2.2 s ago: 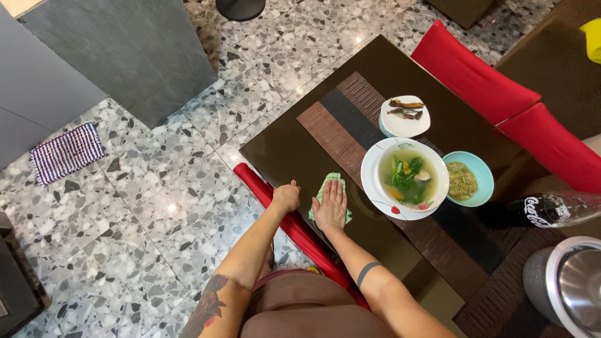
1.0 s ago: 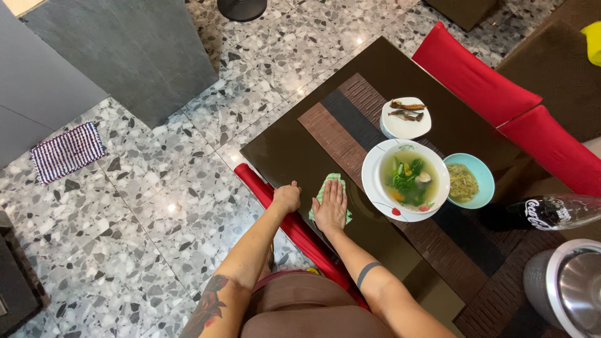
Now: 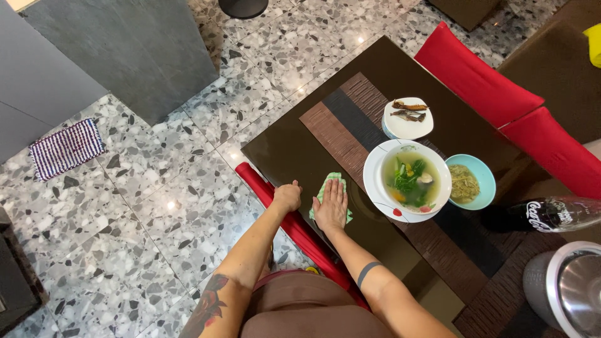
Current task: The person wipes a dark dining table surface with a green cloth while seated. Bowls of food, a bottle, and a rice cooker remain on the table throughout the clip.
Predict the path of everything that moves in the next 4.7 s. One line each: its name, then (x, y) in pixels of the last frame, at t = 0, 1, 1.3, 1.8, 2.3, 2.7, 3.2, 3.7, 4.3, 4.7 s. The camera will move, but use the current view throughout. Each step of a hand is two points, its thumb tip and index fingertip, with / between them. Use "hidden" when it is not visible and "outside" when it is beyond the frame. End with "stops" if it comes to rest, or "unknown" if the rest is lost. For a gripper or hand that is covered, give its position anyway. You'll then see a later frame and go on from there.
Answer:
green checkered cloth: (332, 198) (332, 198) (331, 198) (330, 198) (329, 194) (324, 184) (304, 156) (271, 145) (299, 176) (324, 200)
left hand: (295, 196)/(300, 190) (294, 197)/(300, 191) (293, 197)/(299, 190) (294, 197)/(300, 191) (295, 199)/(301, 191) (303, 175)/(302, 169) (258, 135)/(251, 129) (256, 139)/(248, 135) (323, 196)/(301, 167) (349, 224)/(329, 188)
right hand: (314, 198)/(330, 180) (313, 198)/(328, 179) (313, 197)/(328, 179) (311, 197)/(327, 178) (310, 192)/(327, 174) (306, 183)/(323, 166) (284, 155)/(304, 140) (258, 148)/(260, 132) (296, 188)/(295, 167) (318, 209)/(322, 184)

